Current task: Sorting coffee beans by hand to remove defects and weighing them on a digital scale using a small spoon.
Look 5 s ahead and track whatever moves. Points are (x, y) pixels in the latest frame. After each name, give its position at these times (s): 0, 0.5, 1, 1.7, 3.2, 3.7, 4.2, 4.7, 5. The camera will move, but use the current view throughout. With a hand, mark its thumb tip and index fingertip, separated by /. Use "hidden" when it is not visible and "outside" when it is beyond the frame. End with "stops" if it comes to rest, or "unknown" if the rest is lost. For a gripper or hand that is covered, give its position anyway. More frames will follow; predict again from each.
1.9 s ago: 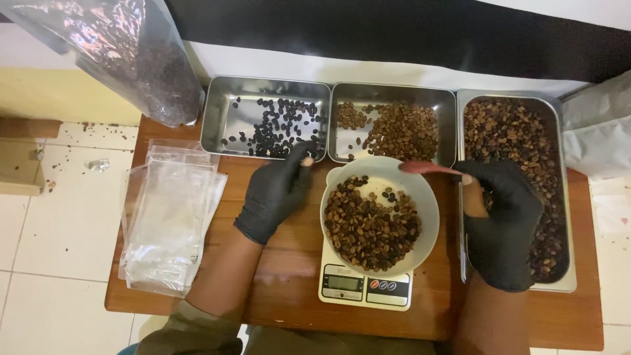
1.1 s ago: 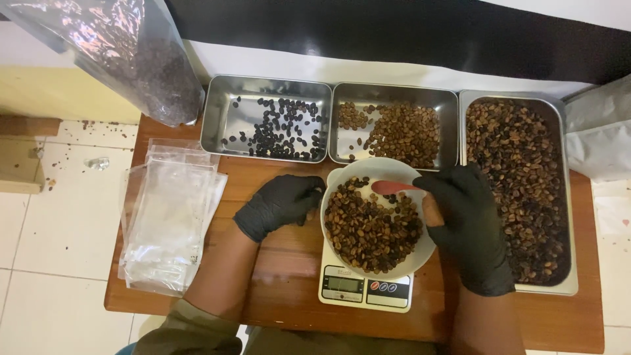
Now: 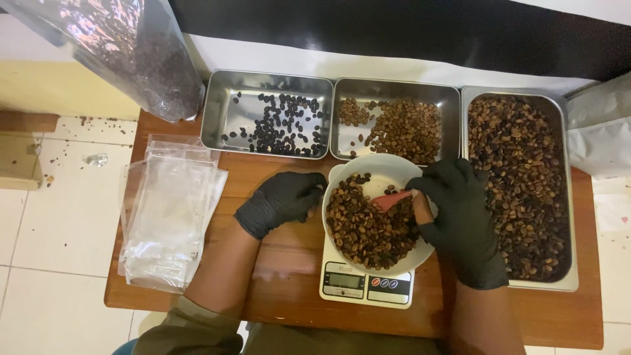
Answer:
small red spoon: (391, 200) (393, 199) (389, 203) (399, 202) (403, 195) (397, 203) (397, 204) (397, 207) (402, 210)
left hand: (319, 197)/(328, 185) (321, 199)/(329, 187) (320, 202)/(328, 186) (320, 204)/(329, 187) (315, 192)/(323, 202) (321, 198)/(328, 190) (321, 209)/(326, 191) (320, 204)/(327, 192) (321, 209)/(327, 187)
right hand: (418, 198)/(413, 172) (413, 200)/(413, 171) (410, 203)/(413, 178) (426, 184)/(420, 173) (443, 212)/(425, 178) (418, 195)/(414, 180) (414, 206)/(415, 178) (416, 193)/(419, 174) (426, 197)/(419, 173)

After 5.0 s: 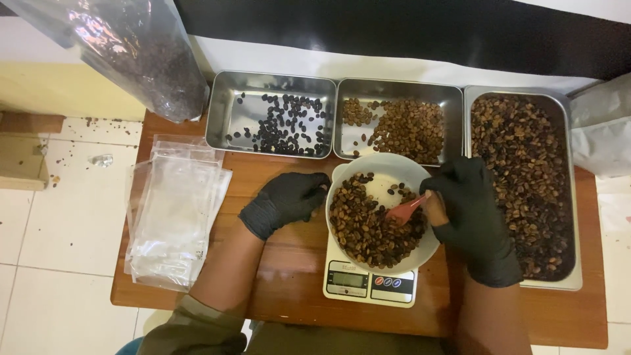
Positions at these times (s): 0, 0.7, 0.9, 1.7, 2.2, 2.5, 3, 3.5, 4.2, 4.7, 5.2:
small red spoon: (406, 209) (409, 217) (411, 215) (459, 135) (406, 205) (394, 204) (362, 206) (361, 211) (403, 194) (459, 132) (395, 194)
left hand: (325, 208)/(331, 186) (324, 208)/(330, 186) (325, 205)/(333, 188) (323, 190)/(322, 203) (322, 191)/(323, 204) (326, 199)/(332, 191) (323, 200)/(331, 188) (320, 189)/(329, 182) (316, 190)/(319, 194) (307, 181)/(315, 189) (327, 180)/(327, 197)
right hand: (430, 196)/(423, 173) (437, 200)/(423, 187) (432, 206)/(430, 189) (491, 158)/(482, 149) (436, 193)/(429, 187) (416, 194)/(421, 180) (372, 215)/(385, 194) (379, 212)/(376, 207) (439, 180)/(417, 180) (496, 155)/(485, 136) (423, 194)/(413, 181)

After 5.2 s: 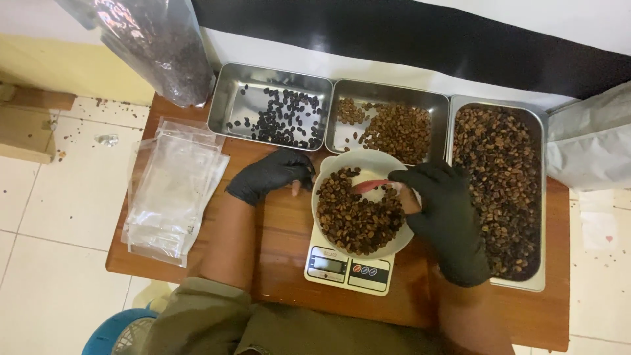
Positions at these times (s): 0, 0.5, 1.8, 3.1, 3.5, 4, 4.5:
small red spoon: (372, 184) (349, 189) (339, 193) (343, 216) (370, 199) (430, 139) (378, 170)
left hand: (315, 170)/(314, 185) (318, 197)/(317, 182) (341, 173)/(323, 186) (333, 170)/(324, 187) (331, 175)/(322, 187) (331, 170)/(337, 167) (331, 170)/(327, 179)
right hand: (396, 185)/(389, 174) (372, 186)/(367, 187) (358, 195)/(353, 184) (360, 208)/(357, 204) (387, 194)/(387, 187) (453, 155)/(451, 143) (416, 177)/(414, 166)

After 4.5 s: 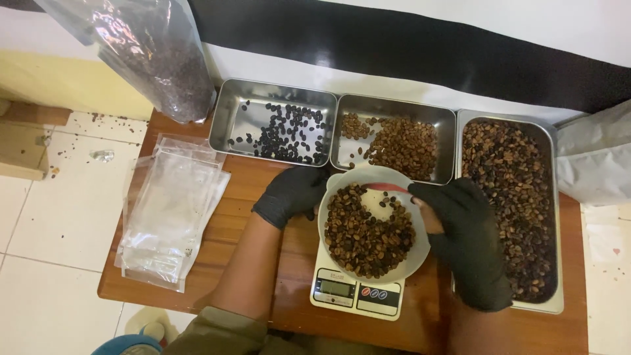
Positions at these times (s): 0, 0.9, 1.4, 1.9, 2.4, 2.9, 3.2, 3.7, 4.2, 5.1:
small red spoon: (387, 187) (385, 206) (386, 211) (396, 210) (356, 131) (398, 180) (398, 189) (386, 205) (399, 211) (392, 216)
right hand: (429, 194)/(426, 183) (410, 202)/(405, 192) (398, 196)/(407, 184) (420, 187)/(413, 192) (385, 134)/(378, 131) (407, 177)/(419, 153) (406, 193)/(418, 164) (398, 205)/(406, 179) (416, 200)/(409, 187) (406, 198)/(409, 189)

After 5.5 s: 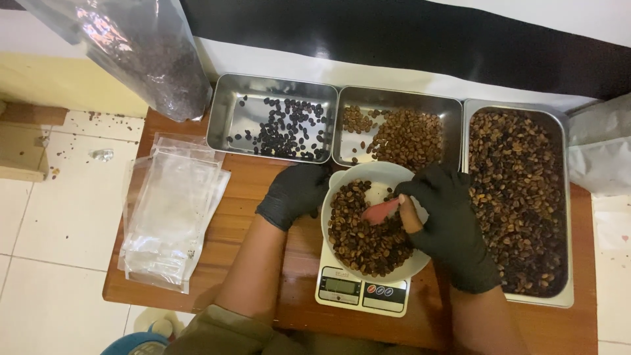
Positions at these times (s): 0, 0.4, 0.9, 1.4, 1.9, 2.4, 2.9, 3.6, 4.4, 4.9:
small red spoon: (381, 210) (373, 214) (374, 212) (373, 217) (375, 219) (379, 216) (381, 213) (380, 216) (365, 229) (356, 228)
right hand: (398, 202)/(403, 186) (389, 203)/(385, 196) (392, 202)/(391, 196) (388, 205)/(385, 199) (387, 197)/(393, 200) (390, 198)/(396, 200) (396, 198)/(396, 192) (409, 192)/(394, 181) (377, 216)/(381, 208) (370, 216)/(378, 219)

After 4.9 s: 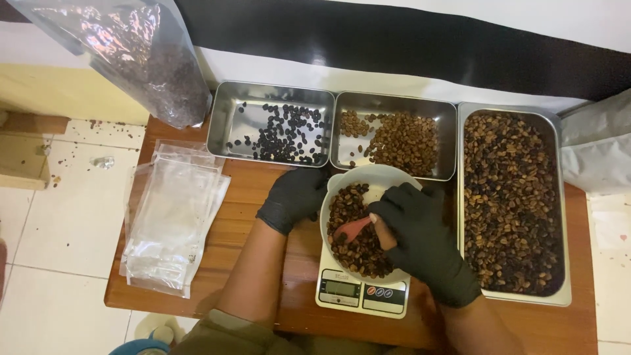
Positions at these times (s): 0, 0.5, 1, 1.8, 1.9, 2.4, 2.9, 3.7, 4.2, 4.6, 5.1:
small red spoon: (353, 229) (357, 230) (357, 228) (379, 198) (381, 190) (321, 119) (382, 156) (389, 183) (387, 177) (387, 182) (386, 197)
left hand: (343, 188)/(335, 197) (338, 208)/(330, 196) (339, 191)/(331, 200) (345, 186)/(338, 194) (350, 188)/(341, 194) (346, 185)/(340, 188) (348, 189)/(343, 188) (348, 191)/(342, 186) (348, 185)/(339, 196) stops
right hand: (366, 217)/(375, 220) (373, 215)/(377, 211) (371, 208)/(380, 219) (398, 188)/(396, 180) (405, 180)/(403, 179) (346, 134)/(347, 126) (416, 167)/(413, 151) (436, 192)/(420, 182) (415, 205)/(417, 181) (404, 200)/(412, 179) (423, 198)/(411, 187)

